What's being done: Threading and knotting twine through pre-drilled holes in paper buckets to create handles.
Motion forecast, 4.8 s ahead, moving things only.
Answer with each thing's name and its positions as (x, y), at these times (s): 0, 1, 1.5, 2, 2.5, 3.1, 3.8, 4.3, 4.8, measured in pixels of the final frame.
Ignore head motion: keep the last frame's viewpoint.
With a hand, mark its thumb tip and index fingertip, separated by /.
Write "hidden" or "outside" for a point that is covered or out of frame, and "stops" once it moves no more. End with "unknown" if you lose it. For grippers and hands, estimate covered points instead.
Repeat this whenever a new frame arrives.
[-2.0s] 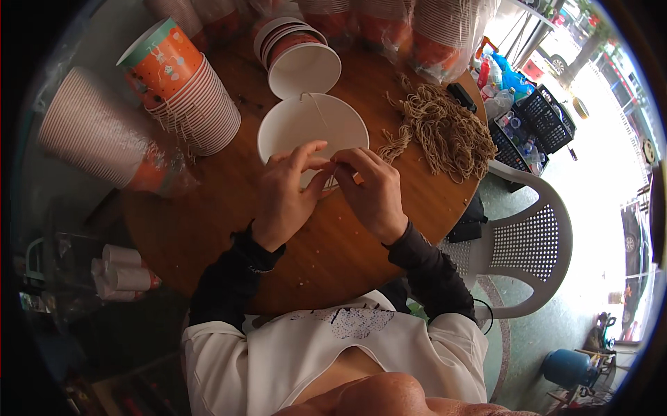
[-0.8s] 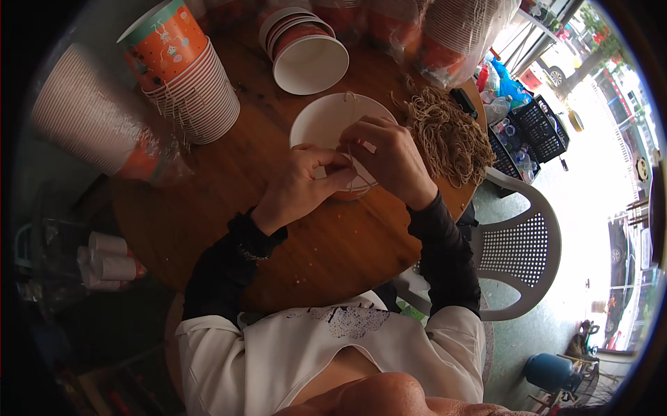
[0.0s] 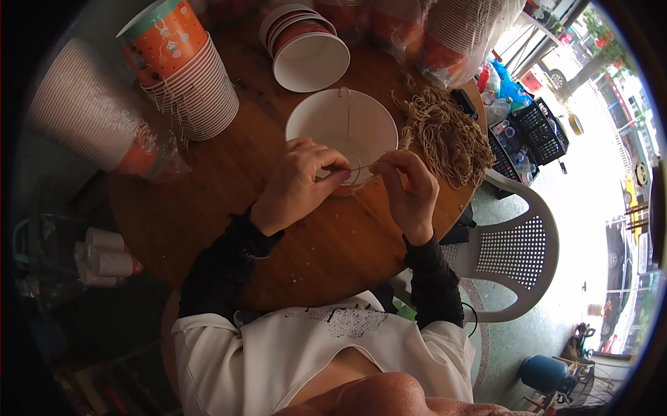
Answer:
orange paper bucket: (342, 137) (352, 141) (353, 144) (356, 145) (361, 148) (362, 149) (365, 147) (369, 147) (371, 145)
piece of twine: (357, 167) (355, 151) (370, 149) (375, 150) (376, 159) (386, 159) (375, 160) (384, 166) (385, 161)
left hand: (351, 171)/(344, 167) (350, 164)/(357, 160) (349, 169)/(356, 167) (355, 182)/(362, 179) (361, 172)/(361, 165) (361, 178)/(360, 173) (359, 174)/(362, 177) (369, 189)/(369, 185) (376, 183)/(380, 169)
right hand: (379, 169)/(384, 163) (360, 167)/(360, 155) (369, 170)/(368, 165) (373, 172)/(375, 168) (364, 185)/(368, 179) (374, 183)/(380, 175) (368, 183)/(370, 173) (394, 164)/(392, 158) (396, 157)/(396, 152)

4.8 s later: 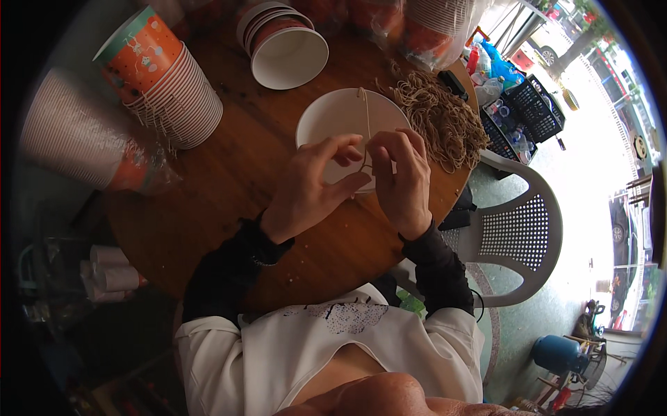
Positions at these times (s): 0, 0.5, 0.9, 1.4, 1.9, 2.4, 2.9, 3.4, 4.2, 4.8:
orange paper bucket: (353, 135) (355, 142) (344, 130) (327, 129) (235, 41) (141, 43) (142, 48) (136, 52) stops
orange paper bucket: (289, 55) (289, 55) (289, 55) (289, 55) (289, 55) (289, 55) (289, 55) (285, 53) (281, 56) (286, 95)
piece of twine: (366, 151) (384, 144) (382, 143) (374, 153) hidden hidden hidden hidden hidden hidden
left hand: (360, 174)/(362, 160) (357, 183)/(354, 182) (348, 183)/(345, 182) (306, 176)/(311, 167) (163, 69)/(161, 59) (123, 81)/(129, 84) (135, 61)/(125, 45) (258, 66)/(251, 63) (251, 73)/(243, 73) (254, 123)/(244, 121)
right hand: (377, 146)/(376, 140) (401, 135)/(402, 126) (411, 118)/(410, 105) (375, 179)/(374, 152) (349, 219)/(340, 206) (350, 219)/(342, 205) (351, 215)/(344, 203) (357, 201)/(354, 191) (315, 51)/(324, 45) (380, 110)/(381, 103)

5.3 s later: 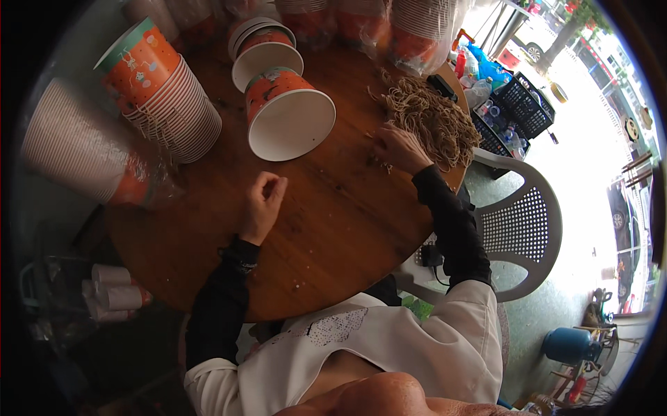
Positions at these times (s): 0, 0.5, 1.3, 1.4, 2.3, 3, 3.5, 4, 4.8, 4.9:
orange paper bucket: (289, 116) (289, 116) (289, 116) (351, 77) (303, 126) (300, 114) (303, 119) (303, 119) (295, 122) (291, 123)
piece of twine: hidden hidden hidden hidden (300, 171) (303, 165) (304, 157) (308, 162) stops
bundle of twine strands: (431, 122) (434, 114) (430, 118) (430, 117) (416, 123) stops
left hand: (285, 178)/(281, 182) (370, 149)/(368, 159) (345, 114)/(354, 100) (327, 102)/(330, 95) (293, 170)/(292, 149) (294, 166)/(295, 152) (301, 162)/(298, 154) (306, 167)/(300, 156) (302, 163)/(305, 157) (301, 162)/(303, 156)
right hand: (375, 147)/(377, 141) (382, 157)/(382, 152) (382, 148)/(379, 146) (391, 142)/(388, 140) (309, 172)/(311, 168) (310, 170)/(312, 165) (315, 161)/(315, 161) (316, 163)/(317, 163) stops

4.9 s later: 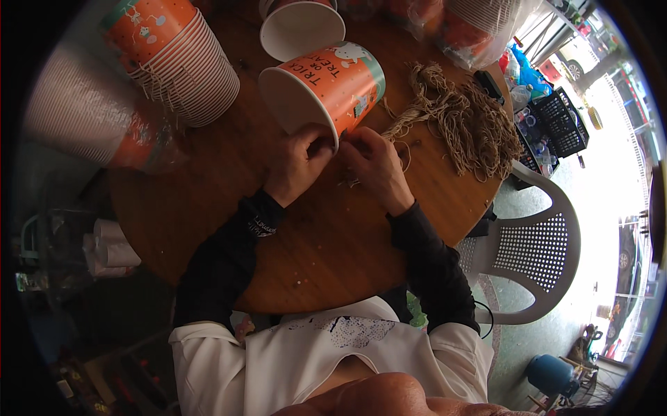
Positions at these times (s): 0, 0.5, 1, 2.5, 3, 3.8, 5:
orange paper bucket: (323, 94) (324, 87) (317, 76) (354, 81) (375, 93) (378, 110) (325, 118)
piece of twine: (340, 144) (349, 149) (373, 124) (394, 128) (388, 124) (375, 120) (365, 105)
left hand: (328, 140)/(331, 135) (335, 155)/(339, 153) (365, 121)/(366, 111) (382, 136)/(383, 126) (368, 109)/(374, 119) (350, 94)/(357, 99) (350, 99)/(361, 98)
right hand: (346, 150)/(349, 141) (394, 140)/(394, 133) (376, 146)/(373, 133) (408, 128)/(412, 124) (399, 131)/(403, 125) (397, 109)/(403, 100) (375, 124)/(374, 108)

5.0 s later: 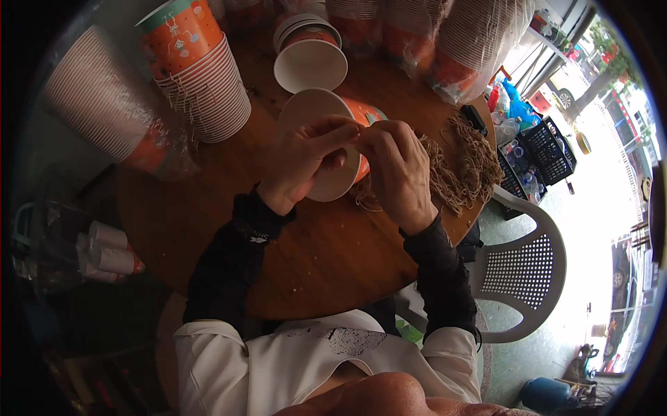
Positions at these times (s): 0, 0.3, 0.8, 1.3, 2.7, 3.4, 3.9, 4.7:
orange paper bucket: (328, 140) (332, 136) (330, 143) (330, 142) (331, 151) (343, 141) (350, 130) (302, 139)
piece of twine: (361, 132) (361, 136) (363, 137) (366, 137) (366, 136) (366, 139) (362, 155) (319, 115)
bundle of twine strands: (461, 166) (461, 166) (461, 166) (461, 166) (461, 166) (461, 166) (461, 166) (457, 145)
left hand: (349, 127)/(357, 127) (364, 145)/(369, 138) (355, 135)/(363, 134) (357, 140)/(360, 132) (362, 145)/(369, 138) (352, 146)/(355, 138) (355, 149)/(356, 143) (299, 104)/(300, 106)
right hand: (368, 147)/(367, 133) (371, 141)/(367, 127) (369, 147)/(370, 136) (366, 149)/(371, 145) (374, 139)/(373, 133) (390, 126)/(385, 130) (365, 173)/(370, 167) (414, 132)/(414, 121)

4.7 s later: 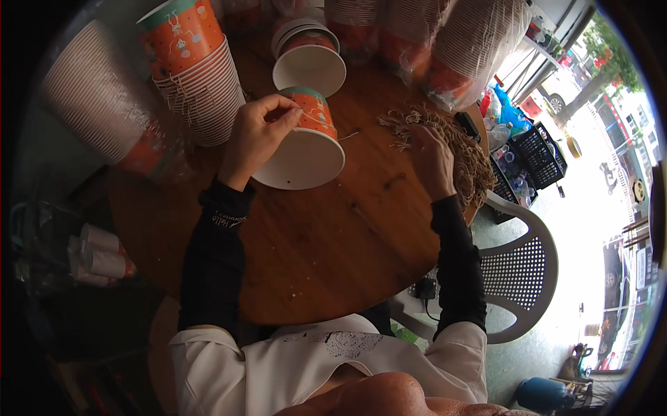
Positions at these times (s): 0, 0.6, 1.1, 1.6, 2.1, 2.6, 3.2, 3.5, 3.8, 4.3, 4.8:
orange paper bucket: (300, 144) (322, 174) (354, 182) (349, 229) (335, 194) (322, 170) (337, 170) stops
piece of twine: (318, 121) (328, 120) (347, 122) (353, 135) (353, 145) (379, 185) (382, 178) (416, 179) (396, 168) (402, 174) (402, 175)
left hand: (299, 109)/(299, 110) (326, 130)/(326, 127) (347, 145)/(350, 136) (351, 162)/(351, 147) (321, 141)/(320, 133) (296, 120)/(297, 112) (379, 226)/(371, 220) (390, 245)/(375, 240) (385, 258)/(376, 253) (391, 222)/(369, 225) (384, 222)/(376, 220)
right hand: (410, 137)/(410, 126) (340, 117)/(339, 111) (345, 86)/(353, 83) (353, 111)/(354, 105) (398, 141)/(398, 133) (436, 233)/(432, 238) (443, 181)/(432, 179) (450, 200)/(441, 190) (406, 243)/(390, 236) (391, 236)/(392, 235) (385, 234)/(389, 229)

